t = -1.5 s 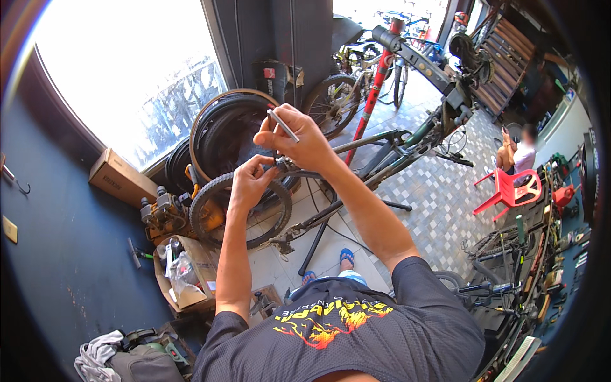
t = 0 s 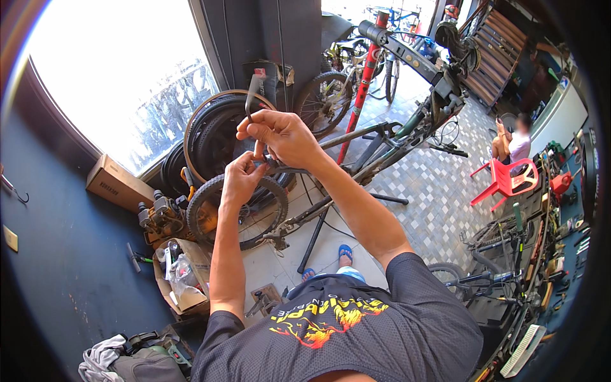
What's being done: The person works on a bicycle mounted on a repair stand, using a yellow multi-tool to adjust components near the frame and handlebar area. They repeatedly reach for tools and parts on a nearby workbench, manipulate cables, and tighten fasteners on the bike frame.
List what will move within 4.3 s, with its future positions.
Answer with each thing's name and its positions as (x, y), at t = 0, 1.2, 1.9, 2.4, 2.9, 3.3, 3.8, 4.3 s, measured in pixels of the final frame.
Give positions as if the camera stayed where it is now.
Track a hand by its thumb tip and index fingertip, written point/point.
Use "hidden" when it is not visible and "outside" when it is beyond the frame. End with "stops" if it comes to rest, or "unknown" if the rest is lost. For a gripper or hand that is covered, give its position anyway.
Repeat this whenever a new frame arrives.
silver L-shaped hex key: (251, 118) (266, 157) (289, 162) (293, 170) (295, 171) (294, 174) (276, 206) (273, 199)
small black metal bike part: (267, 164) (280, 158) (279, 164) (277, 167) (278, 166) (278, 170) hidden hidden
left hand: (266, 166)/(261, 162) (265, 167)/(263, 161) (269, 170)/(267, 163) (270, 174)/(269, 167) (270, 174)/(269, 165) (272, 174)/(272, 166) (231, 182)/(240, 183) (257, 201)/(274, 211)
right hand: (247, 127)/(246, 128) (275, 170)/(276, 139) (290, 178)/(285, 156) (290, 184)/(286, 160) (288, 182)/(284, 158) (289, 187)/(284, 164) (280, 211)/(271, 193) (275, 201)/(271, 182)

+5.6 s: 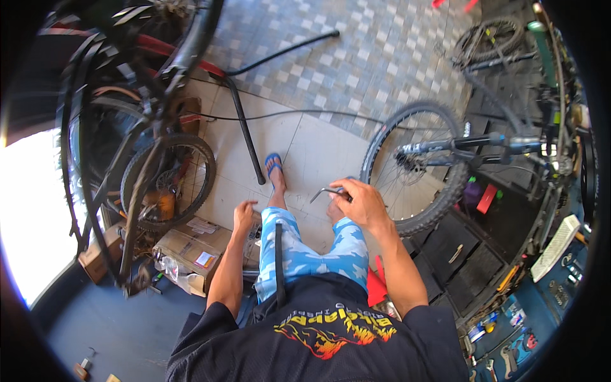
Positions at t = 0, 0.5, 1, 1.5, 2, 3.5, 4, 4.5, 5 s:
silver L-shaped hex key: (327, 190) (291, 187) (286, 196) (292, 193) (331, 220) (452, 283) (481, 299) (498, 294) (504, 280)
small black metal bike part: hidden hidden (208, 127) (242, 174) (311, 169) (447, 291) (478, 307) (493, 302) hidden
left hand: (251, 203)/(256, 205) (226, 148)/(224, 147) (212, 131)/(207, 127) (240, 164)/(240, 170) (309, 165)/(312, 166) (454, 285)/(453, 291) (477, 298)/(474, 298) (458, 260)/(454, 255) (424, 237)/(427, 251)
right hand: (334, 196)/(335, 186) (295, 191)/(297, 189) (289, 198)/(291, 196) (295, 197)/(297, 193) (329, 223)/(330, 217) (442, 294)/(452, 292) (478, 307)/(478, 306) (494, 300)/(496, 298) (504, 286)/(505, 281)

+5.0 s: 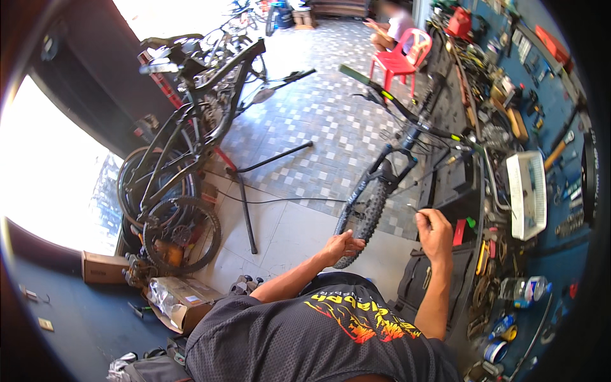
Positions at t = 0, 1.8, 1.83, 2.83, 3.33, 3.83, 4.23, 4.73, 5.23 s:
silver L-shaped hex key: (416, 210) (273, 233) (272, 233) (277, 229) (277, 231) (275, 234) stops
dark green bicycle frame: (199, 124) (199, 124) (199, 124) (193, 140) (191, 141) (190, 141) (188, 138) stops
left hand: (350, 230)/(361, 245) (285, 247)/(290, 252) (281, 244)/(285, 250) (155, 191)/(153, 192) stops
right hand: (420, 216)/(422, 214) (278, 238)/(283, 234) (278, 237)/(283, 234) (283, 233)/(288, 230) (283, 234)/(288, 230) (280, 239)/(286, 236) stops

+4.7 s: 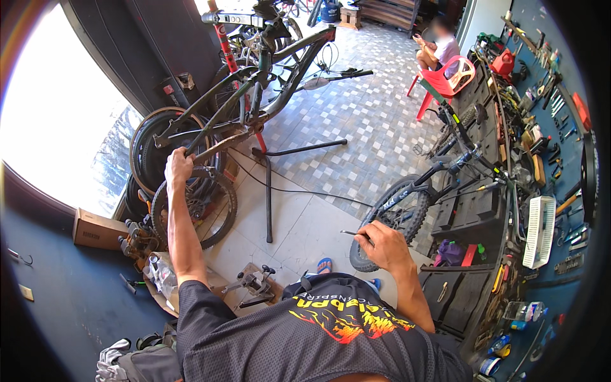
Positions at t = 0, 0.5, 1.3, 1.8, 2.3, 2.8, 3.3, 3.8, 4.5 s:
silver L-shaped hex key: (353, 233) (349, 233) (350, 234) (361, 240) (448, 289) (468, 334) hidden hidden hidden
yellow folding multi-tool: (499, 278) (499, 278) (499, 278) (499, 278) (499, 278) (499, 278) (500, 279) (503, 272) (320, 197)
left hand: (193, 156)/(188, 154) (193, 158)/(188, 157) (192, 157)/(187, 155) (227, 136)/(216, 126) (407, 245)/(400, 239) (443, 286)/(436, 279) (439, 289)/(432, 282) (430, 277)/(422, 273) (309, 207)/(312, 197)
right hand: (357, 238)/(362, 235) (353, 238)/(359, 236) (352, 240)/(358, 238) (360, 243)/(365, 241) (447, 294)/(448, 296) (467, 335)/(469, 337) (487, 291)/(494, 289) (496, 279)/(497, 282) (329, 204)/(312, 201)

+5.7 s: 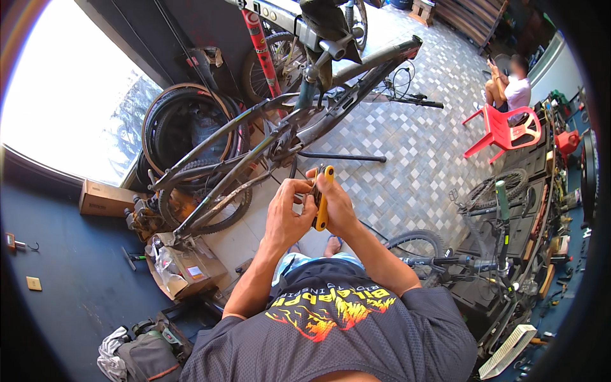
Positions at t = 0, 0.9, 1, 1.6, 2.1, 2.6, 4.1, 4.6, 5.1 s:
yellow folding multi-tool: (323, 198) (305, 187) (304, 188) (306, 185) (306, 180) (314, 182) (291, 170) stops
left hand: (312, 199)/(308, 188) (301, 193)/(297, 172) (299, 192)/(296, 172) (273, 146)/(270, 135) (274, 154)/(262, 159) (274, 154)/(262, 158) (275, 155)/(263, 157) (273, 159)/(261, 158) (272, 160)/(263, 160)
right hand: (326, 172)/(308, 172) (310, 158)/(305, 155) (307, 160)/(304, 155) (308, 159)/(302, 156) (302, 154)/(299, 152) (310, 148)/(301, 150) (292, 148)/(296, 156) stops

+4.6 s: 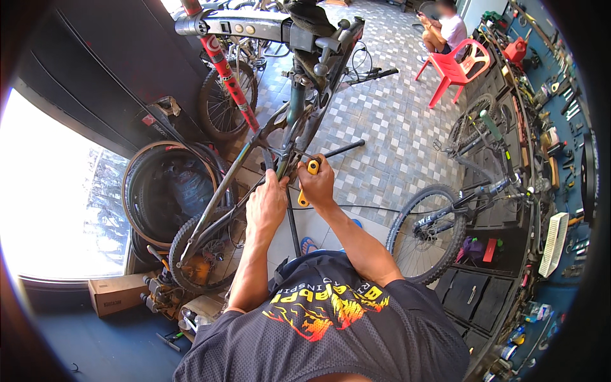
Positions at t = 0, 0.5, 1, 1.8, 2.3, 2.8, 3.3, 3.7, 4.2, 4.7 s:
yellow folding multi-tool: (308, 182) (308, 185) (310, 185) (324, 163) (332, 173) (339, 182) (338, 182) (332, 165) (332, 187) (353, 158)
dark green bicycle frame: (292, 135) (294, 136) (290, 146) (285, 149) stops
left hand: (286, 178)/(273, 183) (285, 180)/(275, 184) (270, 230)/(264, 241) (265, 243)/(258, 244) (264, 243)/(255, 246) (267, 240)/(256, 243) (269, 239)/(259, 242) stops
right hand: (299, 163)/(306, 166) (299, 164)/(306, 165) (301, 168)/(303, 174) (315, 150)/(321, 154) (327, 185)/(324, 167) (333, 190)/(320, 178) (326, 181)/(309, 184) (327, 179)/(323, 168) (323, 170)/(301, 174) (338, 157)/(329, 142)

